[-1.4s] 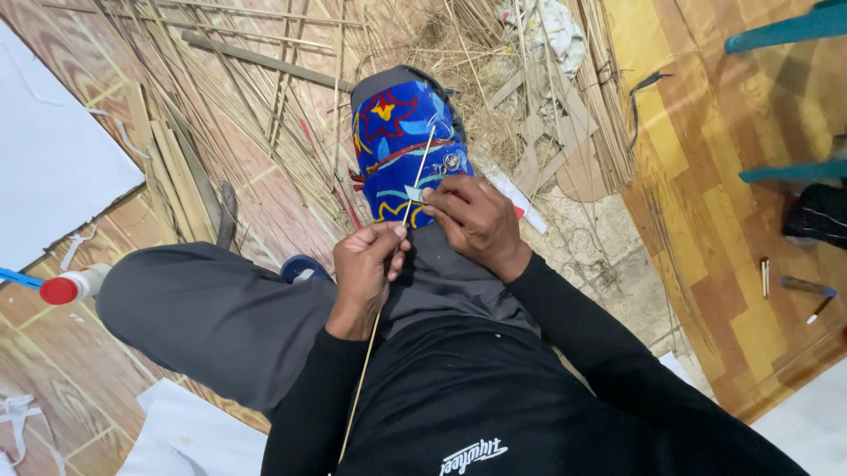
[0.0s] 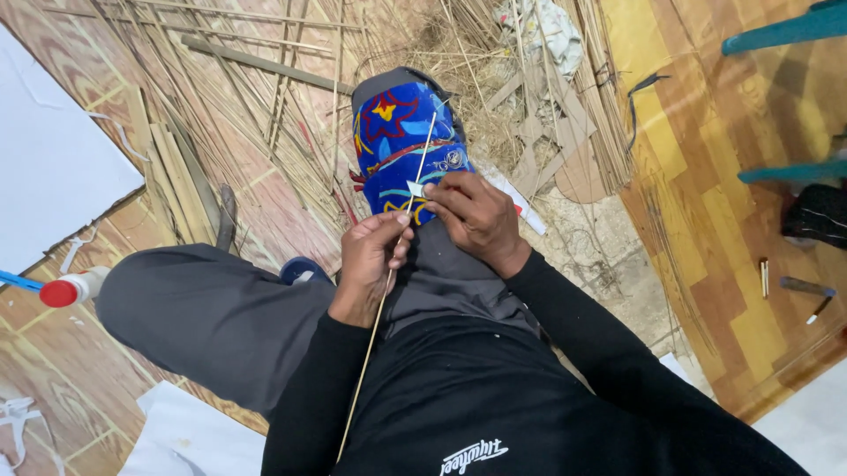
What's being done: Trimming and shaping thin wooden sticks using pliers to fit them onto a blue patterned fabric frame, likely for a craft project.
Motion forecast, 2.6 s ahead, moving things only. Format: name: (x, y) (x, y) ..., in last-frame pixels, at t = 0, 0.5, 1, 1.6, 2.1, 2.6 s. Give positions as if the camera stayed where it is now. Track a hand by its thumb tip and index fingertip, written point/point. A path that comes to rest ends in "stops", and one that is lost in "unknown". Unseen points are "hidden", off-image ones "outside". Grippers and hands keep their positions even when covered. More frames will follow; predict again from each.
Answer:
thin wooden stick: (388, 280) (380, 305) (367, 346) (367, 317) (379, 307) (381, 301)
red-handled utility knife: (445, 202) (445, 201) (446, 198) (480, 211) (443, 226) (443, 222)
left hand: (403, 217)/(405, 214) (395, 241)/(398, 237) (383, 281)/(387, 275) (380, 274)/(376, 266) (392, 273)/(386, 263) (394, 269)/(393, 262)
right hand: (426, 199)/(427, 193) (426, 198)/(425, 189) (429, 195)/(427, 187) (449, 192)/(441, 180) (408, 218)/(409, 211) (407, 215)/(409, 209)

